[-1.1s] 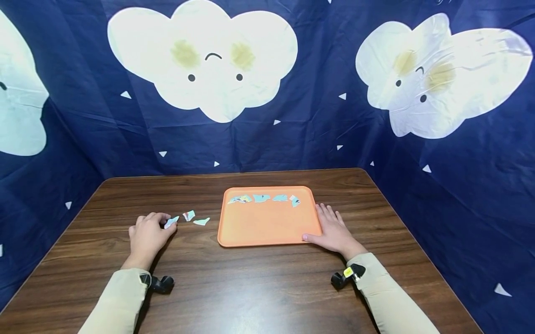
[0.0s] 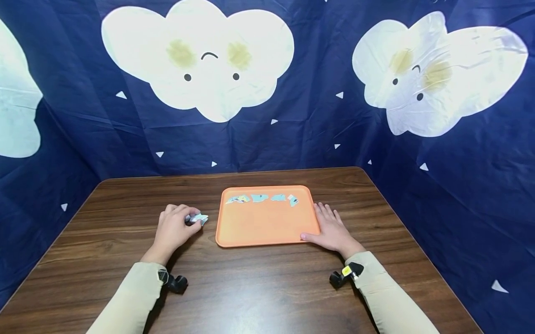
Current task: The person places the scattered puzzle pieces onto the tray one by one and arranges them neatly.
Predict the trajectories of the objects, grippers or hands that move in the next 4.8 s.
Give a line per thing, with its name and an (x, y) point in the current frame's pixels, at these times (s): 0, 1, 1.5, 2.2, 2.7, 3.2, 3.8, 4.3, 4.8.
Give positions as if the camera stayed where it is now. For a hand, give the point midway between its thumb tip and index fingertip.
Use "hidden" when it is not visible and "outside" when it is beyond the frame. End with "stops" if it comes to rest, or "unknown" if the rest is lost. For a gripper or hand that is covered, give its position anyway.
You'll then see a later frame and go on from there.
light blue tapered puzzle piece: (198, 218) (230, 213) (236, 213) stops
left hand: (191, 219) (223, 215) (229, 215) (232, 214) (203, 208) (180, 213) stops

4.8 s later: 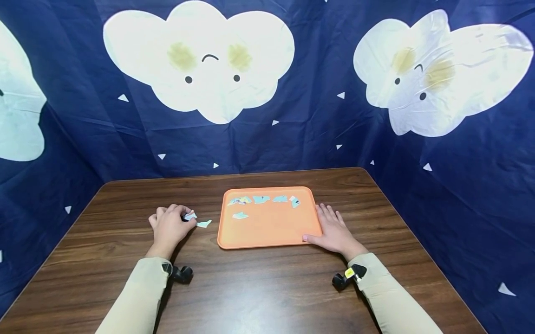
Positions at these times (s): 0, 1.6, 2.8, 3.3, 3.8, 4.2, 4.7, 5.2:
light blue squarish puzzle piece with pink marking: (191, 216) (241, 210) (257, 213) stops
left hand: (182, 218) (234, 209) (251, 215) (239, 212) (200, 218) (194, 225) stops

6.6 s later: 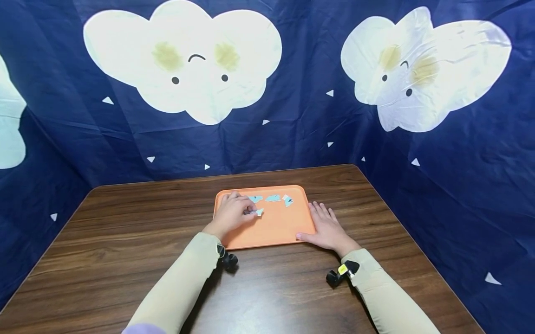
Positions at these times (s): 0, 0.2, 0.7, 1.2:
light blue triangular puzzle piece: (257, 212) (263, 213) (272, 211) (277, 210)
left hand: (249, 214) (254, 214) (264, 213) (268, 213)

